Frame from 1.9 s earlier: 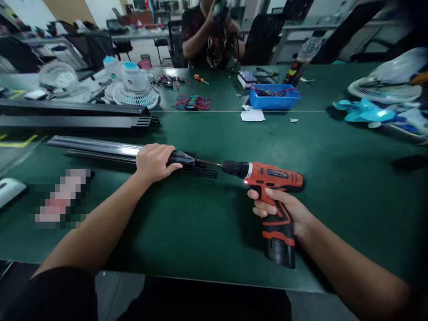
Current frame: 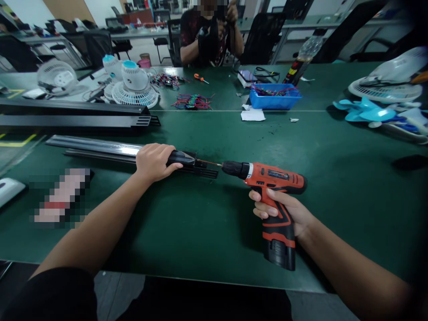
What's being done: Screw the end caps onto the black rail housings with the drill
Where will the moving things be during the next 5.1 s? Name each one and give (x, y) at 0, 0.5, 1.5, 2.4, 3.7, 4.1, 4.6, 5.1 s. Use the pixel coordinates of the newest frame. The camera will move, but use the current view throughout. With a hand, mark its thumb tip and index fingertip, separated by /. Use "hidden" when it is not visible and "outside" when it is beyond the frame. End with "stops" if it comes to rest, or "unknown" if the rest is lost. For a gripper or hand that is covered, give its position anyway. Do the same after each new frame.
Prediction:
right hand: (264, 190)/(258, 199) (265, 187)/(253, 196) (264, 188)/(259, 197) (265, 190)/(251, 197) (263, 182)/(254, 188) (263, 182)/(254, 186) (265, 182)/(255, 184) (265, 182)/(252, 183)

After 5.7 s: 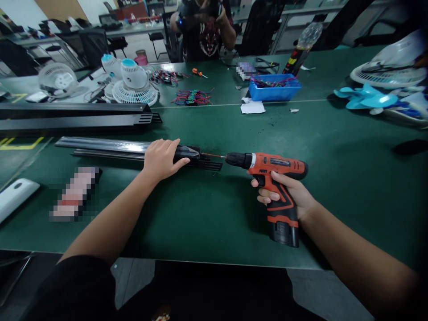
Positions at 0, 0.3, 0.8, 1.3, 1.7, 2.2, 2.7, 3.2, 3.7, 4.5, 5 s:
right hand: (265, 174)/(256, 174) (266, 175)/(254, 178) (266, 174)/(256, 179) (267, 176)/(259, 184) (269, 177)/(259, 181) (266, 175)/(253, 181) (263, 182)/(253, 183) (264, 181)/(250, 181) (265, 182)/(257, 182) stops

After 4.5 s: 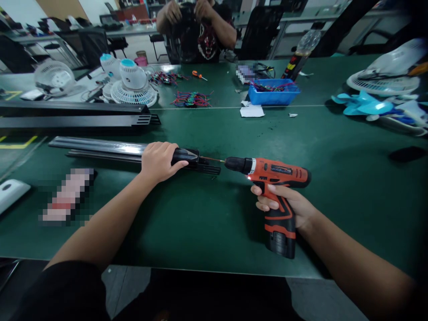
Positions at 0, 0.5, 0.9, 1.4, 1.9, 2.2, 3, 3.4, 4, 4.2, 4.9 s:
right hand: (265, 186)/(260, 189) (265, 187)/(257, 188) (265, 186)/(259, 189) (267, 173)/(252, 180) (264, 176)/(257, 188) (263, 177)/(258, 189) (265, 175)/(256, 190) (265, 177)/(256, 190) (266, 190)/(252, 188) (266, 188)/(256, 191) (266, 186)/(258, 189)

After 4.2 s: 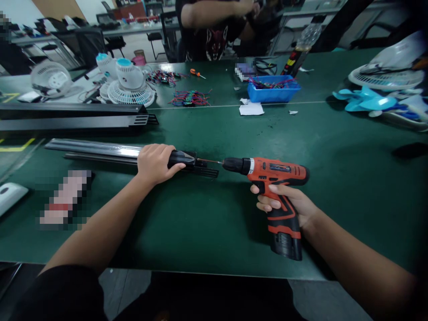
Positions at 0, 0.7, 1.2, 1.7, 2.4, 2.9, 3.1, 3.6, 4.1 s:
right hand: (266, 188)/(255, 192) (265, 186)/(258, 189) (266, 182)/(258, 190) (265, 185)/(258, 191) (268, 181)/(258, 187) (268, 183)/(258, 183) (267, 183)/(256, 183) (266, 186)/(258, 191) (267, 185)/(260, 188)

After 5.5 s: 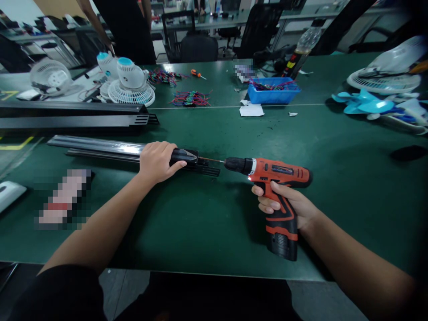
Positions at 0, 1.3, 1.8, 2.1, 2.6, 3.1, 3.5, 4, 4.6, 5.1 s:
right hand: (268, 184)/(261, 190) (267, 185)/(260, 189) (268, 181)/(254, 186) (265, 185)/(252, 188) (263, 184)/(250, 185) (266, 185)/(252, 190) (267, 187)/(247, 187) (266, 186)/(260, 189) (265, 185)/(260, 191) (265, 184)/(257, 186)

